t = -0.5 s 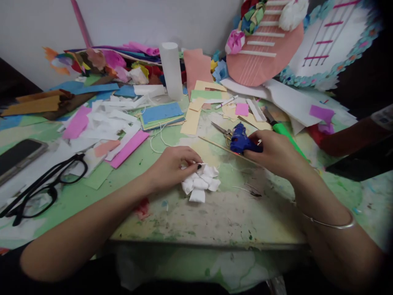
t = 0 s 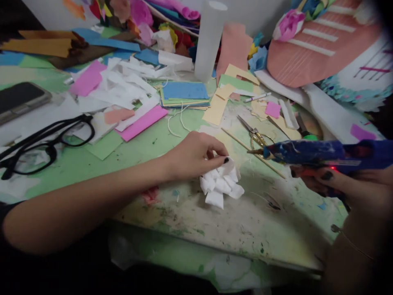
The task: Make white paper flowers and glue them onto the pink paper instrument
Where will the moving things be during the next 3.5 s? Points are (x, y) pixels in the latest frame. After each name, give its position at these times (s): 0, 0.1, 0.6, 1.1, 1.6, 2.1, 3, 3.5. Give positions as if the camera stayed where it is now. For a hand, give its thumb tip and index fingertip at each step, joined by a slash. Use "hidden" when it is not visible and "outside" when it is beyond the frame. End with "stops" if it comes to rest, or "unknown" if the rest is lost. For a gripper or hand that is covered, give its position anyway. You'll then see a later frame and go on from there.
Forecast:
blue hot glue gun: (286, 153) (289, 155) (309, 166) (294, 164) (282, 165) (278, 168) (276, 171) (281, 173)
left hand: (222, 158)/(226, 163) (222, 158)/(228, 164) (223, 158)/(226, 168) (223, 157)/(226, 168) (221, 158)/(233, 160) (223, 161)/(253, 157) (226, 161)/(284, 167) (230, 160)/(294, 167)

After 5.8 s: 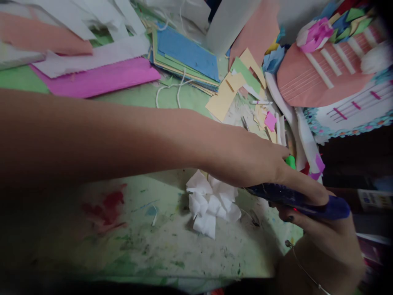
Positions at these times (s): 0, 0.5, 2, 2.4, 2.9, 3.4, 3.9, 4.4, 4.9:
white paper flower: (212, 204) (212, 204) (214, 195) (214, 193) (213, 193) (215, 194) (218, 196) stops
blue hot glue gun: (294, 199) (296, 199) (272, 166) (280, 174) stops
left hand: (251, 163)/(316, 200) (267, 171)/(323, 202) (218, 165)/(220, 171) (219, 166)/(222, 172) (222, 168)/(230, 175) (227, 175)/(232, 185) (228, 183)/(230, 191) (224, 184)/(230, 192) (226, 179)/(236, 186)
right hand: (278, 213)/(285, 203) (275, 209)/(281, 204) (275, 177)/(282, 160) (233, 201)/(238, 190) (234, 202)/(236, 189) (237, 200)/(237, 189) (248, 198)/(244, 189) (253, 192)/(247, 186) (253, 190)/(247, 185)

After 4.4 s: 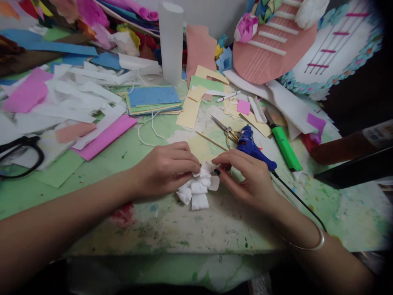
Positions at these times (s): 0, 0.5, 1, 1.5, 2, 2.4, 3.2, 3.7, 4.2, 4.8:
white paper flower: (199, 185) (198, 185) (195, 183) (193, 184) (193, 180) (192, 180) (191, 179) stops
left hand: (195, 172)/(202, 177) (194, 168)/(203, 170) (181, 160)/(187, 159) (180, 180)/(171, 184) (184, 162)/(181, 167) (182, 171)/(186, 161) (187, 167)/(187, 166) (184, 171)/(190, 162) (180, 178)/(181, 163) (185, 177)/(184, 167)
right hand: (222, 170)/(214, 168) (223, 169)/(214, 167) (216, 170)/(211, 163) (201, 177)/(193, 165) (204, 176)/(195, 165) (203, 179)/(193, 164) (202, 180)/(192, 161) (205, 183)/(193, 158) (206, 182)/(198, 158) (201, 183)/(196, 158)

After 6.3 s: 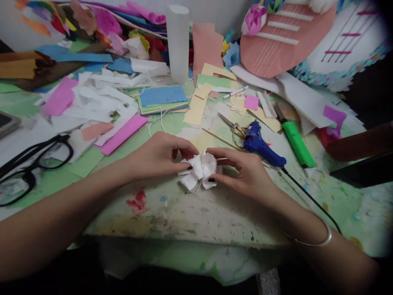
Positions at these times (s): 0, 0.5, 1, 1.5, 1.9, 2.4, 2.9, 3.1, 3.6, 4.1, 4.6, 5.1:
blue hot glue gun: (260, 144) (260, 144) (260, 144) (260, 144) (260, 144) (260, 144) (260, 144) (260, 144) (260, 144) (260, 144) (257, 143) (299, 122)
left hand: (190, 164)/(197, 160) (194, 163)/(201, 162) (193, 159)/(198, 160) (196, 161)/(201, 164) (199, 160)/(200, 163) (202, 160)/(203, 166) (202, 162)/(205, 168) (202, 162)/(204, 166) (201, 161)/(203, 163) (200, 159)/(199, 159) (200, 157)/(197, 157) (196, 156)/(198, 156)
right hand: (210, 177)/(205, 153) (208, 178)/(202, 156) (208, 178)/(200, 157) (208, 178)/(200, 158) (208, 180)/(200, 159) (209, 180)/(199, 161) (208, 181)/(198, 162) (207, 182)/(198, 160) (215, 176)/(201, 166) (256, 143)/(268, 130) (255, 156)/(262, 149) (276, 141)/(280, 142)

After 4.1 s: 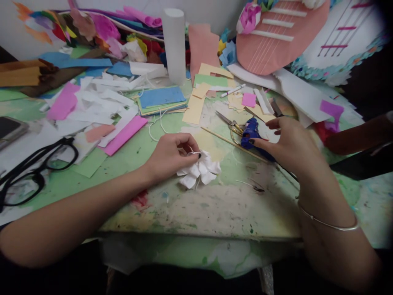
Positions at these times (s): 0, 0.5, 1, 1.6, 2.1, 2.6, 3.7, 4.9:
white paper flower: (200, 170) (199, 168) (203, 167) (205, 166) (205, 166) (209, 182) (213, 189) (197, 152)
blue hot glue gun: (254, 138) (254, 139) (285, 116) (241, 147) (242, 148) (243, 151) hidden hidden
left hand: (199, 156)/(198, 156) (198, 154)/(196, 154) (195, 154)/(197, 154) (191, 154)/(196, 162) (191, 154)/(196, 161) (196, 171)/(218, 151) (210, 170)/(222, 178) (175, 143)/(176, 143)
right hand: (253, 139)/(265, 126) (253, 152)/(260, 145) (272, 136)/(275, 137) (248, 167)/(254, 171) (244, 168)/(241, 168) (244, 171)/(243, 172) (268, 137)/(274, 144) unknown

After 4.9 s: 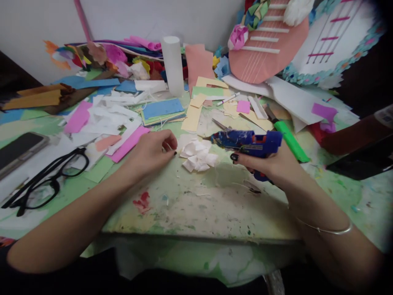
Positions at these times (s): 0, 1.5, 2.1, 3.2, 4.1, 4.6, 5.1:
blue hot glue gun: hidden (216, 159) (212, 161) (210, 160) (213, 161) (246, 147) (247, 137)
left hand: (174, 149)/(175, 149) (224, 204)/(224, 164) (192, 178)/(218, 163) (188, 175)/(217, 162) (187, 178)/(219, 164) (197, 181)/(211, 161) (192, 164)/(180, 174)

